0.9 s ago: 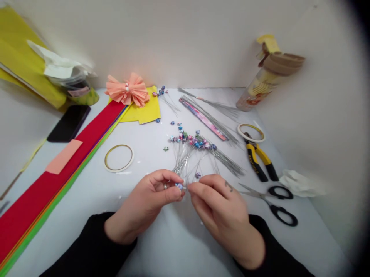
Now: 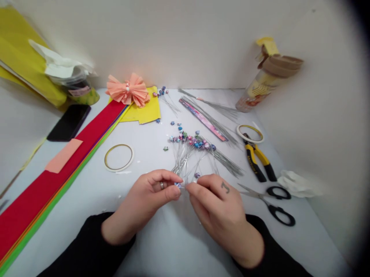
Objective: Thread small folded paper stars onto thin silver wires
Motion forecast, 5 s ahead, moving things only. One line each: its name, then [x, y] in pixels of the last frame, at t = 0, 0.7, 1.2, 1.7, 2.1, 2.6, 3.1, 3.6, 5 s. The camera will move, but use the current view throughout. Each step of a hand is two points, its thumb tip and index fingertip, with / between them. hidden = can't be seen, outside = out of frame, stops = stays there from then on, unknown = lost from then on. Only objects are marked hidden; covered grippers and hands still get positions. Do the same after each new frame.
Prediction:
blue folded paper star: [179, 185] [180, 187] [186, 188] [181, 186] [181, 186] [181, 186] [181, 185] [180, 183] [184, 188]
left hand: [182, 189]/[181, 182] [184, 192]/[184, 185] [179, 195]/[193, 195] [180, 187]/[182, 180] [178, 192]/[188, 192] [178, 188]/[180, 186] [180, 194]/[189, 194] [177, 186]/[179, 183] [181, 190]/[185, 187]
right hand: [194, 189]/[185, 188] [188, 193]/[184, 193] [192, 191]/[189, 200] [192, 189]/[186, 193] [191, 190]/[186, 198] [191, 189]/[184, 191] [192, 192]/[189, 202] [191, 188]/[186, 189] [195, 190]/[186, 192]

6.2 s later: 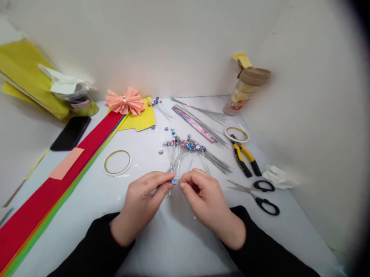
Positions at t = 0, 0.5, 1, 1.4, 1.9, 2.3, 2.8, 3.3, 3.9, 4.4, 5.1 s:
blue folded paper star: [175, 182] [173, 179] [174, 183] [170, 179] [170, 183] [171, 182] [173, 184] [172, 182] [173, 186] [172, 183] [164, 161]
thin silver wire: hidden hidden hidden [176, 180] [176, 184] [176, 182] hidden hidden hidden hidden [171, 187]
left hand: [169, 182]/[176, 178] [167, 181]/[171, 182] [169, 185]/[172, 189] [165, 182]/[168, 186] [170, 184]/[173, 179] [170, 184]/[172, 178] [170, 185]/[175, 181] [170, 185]/[174, 179] [165, 183]/[172, 186] [169, 185]/[175, 177] [169, 177]/[171, 175]
right hand: [185, 183]/[182, 189] [182, 181]/[177, 184] [180, 185]/[174, 187] [182, 183]/[177, 181] [184, 184]/[179, 185] [183, 183]/[178, 181] [181, 183]/[175, 186] [182, 182]/[175, 183] [182, 185]/[174, 186] [182, 183]/[174, 184] [172, 189]/[170, 192]

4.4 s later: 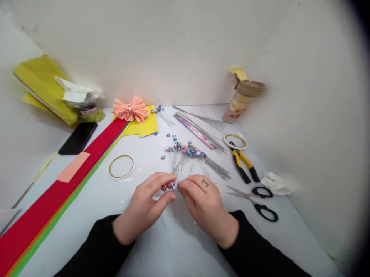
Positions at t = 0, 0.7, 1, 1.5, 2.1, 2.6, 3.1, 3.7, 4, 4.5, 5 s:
blue folded paper star: [175, 187] [167, 165] [157, 167] [162, 172] [158, 163] [157, 163] [158, 161] [158, 166] [156, 161] [151, 162] [150, 151]
thin silver wire: hidden [173, 191] [170, 193] [172, 192] [173, 190] [170, 196] [169, 193] [167, 195] [168, 190] [163, 194] [165, 179]
left hand: [171, 189]/[177, 181] [171, 181]/[173, 179] [168, 181]/[166, 184] [174, 185]/[170, 187] [165, 177]/[163, 179] [168, 180]/[165, 181] [167, 180]/[165, 178] [168, 182]/[165, 182] [164, 178]/[161, 178] [158, 181]/[155, 181] [149, 168]/[151, 162]
right hand: [183, 187]/[176, 188] [174, 192]/[172, 196] [169, 198]/[171, 196] [171, 196]/[174, 197] [175, 195]/[175, 193] [173, 204]/[171, 200] [169, 204]/[173, 199] [167, 203]/[171, 200] [168, 200]/[171, 198] [163, 205]/[167, 204] [166, 184]/[170, 184]

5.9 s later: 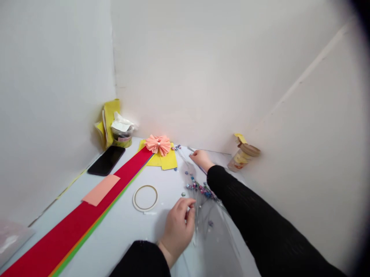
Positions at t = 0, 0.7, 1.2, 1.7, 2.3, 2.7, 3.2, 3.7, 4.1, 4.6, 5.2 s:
blue folded paper star: hidden [211, 184] [212, 183] [214, 182] [219, 184] [220, 209] [225, 207] [231, 207] [234, 209] [230, 206] [218, 214]
thin silver wire: hidden [228, 199] [230, 202] [228, 203] [223, 225] [228, 248] [227, 244] [228, 245] [227, 242] [242, 245] [235, 251]
left hand: [190, 208]/[195, 203] [179, 186]/[182, 189] [186, 192]/[185, 190] [205, 204]/[204, 207] [227, 235]/[221, 239] [224, 221]/[219, 223] [219, 215]/[214, 222] [219, 214]/[214, 221] [215, 209]/[210, 217] [218, 215]/[208, 200] [213, 211]/[214, 217]
right hand: [190, 155]/[191, 153] [231, 198]/[226, 203] [233, 201]/[231, 205] [228, 201]/[230, 210] [225, 213]/[223, 219] [220, 225]/[224, 230] [221, 219]/[224, 223] [226, 216]/[226, 219] [230, 219]/[228, 221] [231, 219]/[231, 220] [220, 225]/[222, 228]

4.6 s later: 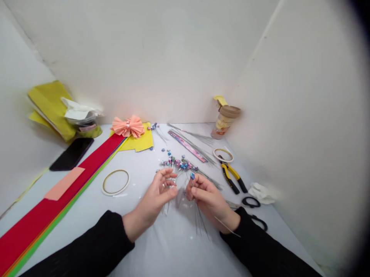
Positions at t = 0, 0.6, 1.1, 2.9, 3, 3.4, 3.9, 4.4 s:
blue folded paper star: [192, 176] [182, 186] [190, 177] [195, 172] [194, 174] [193, 176] [175, 197] [176, 196]
thin silver wire: [199, 211] [195, 216] [192, 211] [200, 204] [198, 203] [196, 205] [186, 232] [187, 233]
thin white tape roll with yellow core: [116, 182] [116, 182] [116, 182] [116, 182] [116, 182] [115, 181] [163, 179] [171, 194]
left hand: [179, 187]/[174, 174] [175, 185]/[176, 190] [172, 183]/[172, 190] unknown
right hand: [190, 189]/[194, 189] [182, 196]/[186, 198] [185, 188]/[191, 194] [193, 182]/[193, 183] [192, 182]/[192, 184] [188, 188]/[192, 193] [179, 205]/[182, 210] [185, 205]/[185, 183]

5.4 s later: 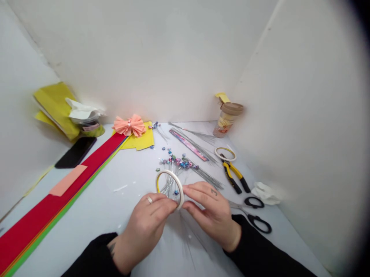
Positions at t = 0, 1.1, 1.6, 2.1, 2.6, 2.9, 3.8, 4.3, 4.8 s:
thin white tape roll with yellow core: [170, 190] [171, 192] [170, 191] [169, 191] [167, 189] [165, 184] [126, 175] stops
left hand: [168, 209]/[178, 206] [173, 208]/[178, 206] [173, 207]/[177, 204] [171, 206]/[176, 200] [170, 205]/[174, 200] [166, 199]/[171, 193] [157, 193]/[161, 186] [166, 205]/[172, 203] [148, 180]/[147, 168]
right hand: [186, 203]/[182, 190] [182, 205]/[177, 195] [186, 203]/[182, 201] [185, 204]/[180, 208] [185, 199]/[179, 193] [192, 193]/[187, 195] [183, 194]/[182, 197] [178, 203]/[173, 207] [186, 203]/[177, 197]

